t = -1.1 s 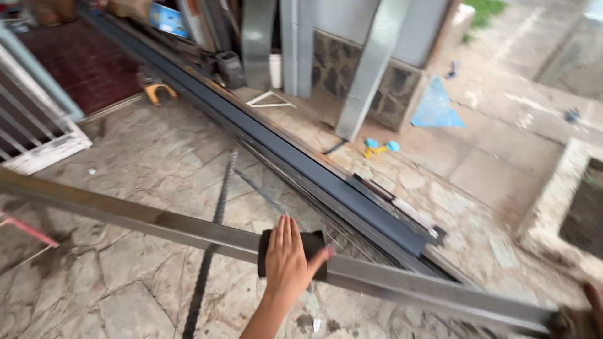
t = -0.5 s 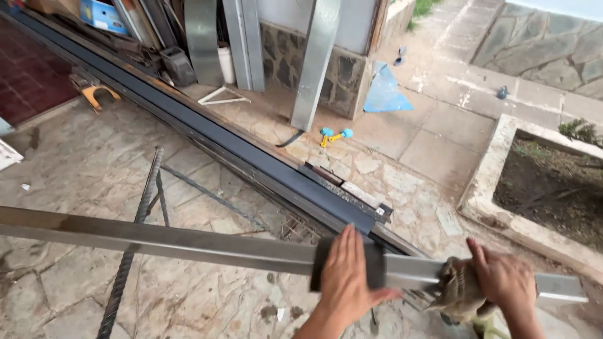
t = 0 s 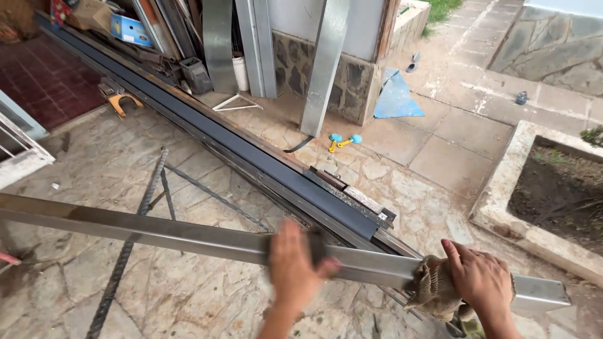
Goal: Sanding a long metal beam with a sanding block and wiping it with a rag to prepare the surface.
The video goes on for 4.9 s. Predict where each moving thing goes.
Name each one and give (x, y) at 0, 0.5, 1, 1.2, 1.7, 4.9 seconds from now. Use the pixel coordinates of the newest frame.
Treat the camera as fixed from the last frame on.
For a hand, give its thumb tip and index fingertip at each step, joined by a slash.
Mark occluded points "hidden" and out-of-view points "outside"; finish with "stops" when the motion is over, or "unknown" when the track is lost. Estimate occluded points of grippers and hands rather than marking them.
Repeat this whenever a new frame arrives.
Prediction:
black sanding pad: (294, 250) (305, 249) (354, 273) (274, 242) (174, 227) hidden
olive-brown rag: (445, 289) (443, 287) (439, 286) (441, 286) (445, 282) (492, 315)
left hand: (342, 262)/(293, 220) (351, 235)/(304, 216) (397, 307)/(362, 245) (320, 240)/(274, 218) (196, 209)/(176, 208) unknown
right hand: (445, 247)/(450, 244) (445, 245)/(453, 240) (451, 247)/(457, 264) (448, 246)/(458, 254) (453, 263)/(460, 237) (497, 269)/(511, 266)

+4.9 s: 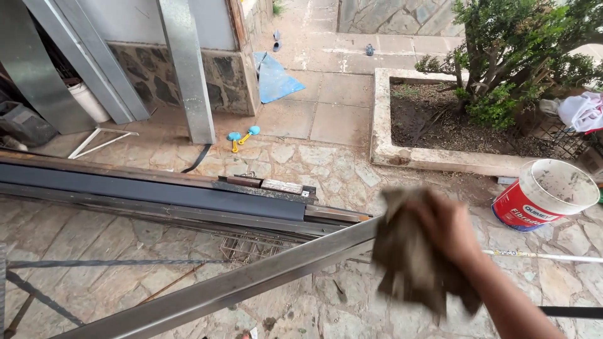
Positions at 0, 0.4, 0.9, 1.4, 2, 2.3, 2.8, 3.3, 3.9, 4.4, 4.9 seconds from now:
black sanding pad: hidden hidden hidden outside (150, 324) (277, 282) (260, 290) (174, 322) (280, 284) (189, 313) (111, 333)
olive-brown rag: (419, 250) (381, 229) (112, 329) (175, 317) (367, 239) (369, 242) (370, 243) (369, 242) (365, 244) (367, 242) (365, 239)
right hand: (408, 210)/(417, 202) (375, 220)/(366, 208) outside/(11, 334) outside/(164, 289) (367, 213)/(371, 208) (366, 210)/(368, 207) (369, 213)/(369, 213) (369, 211)/(373, 213) (367, 216)/(370, 217) (366, 210)/(370, 212) (367, 207)/(371, 207)

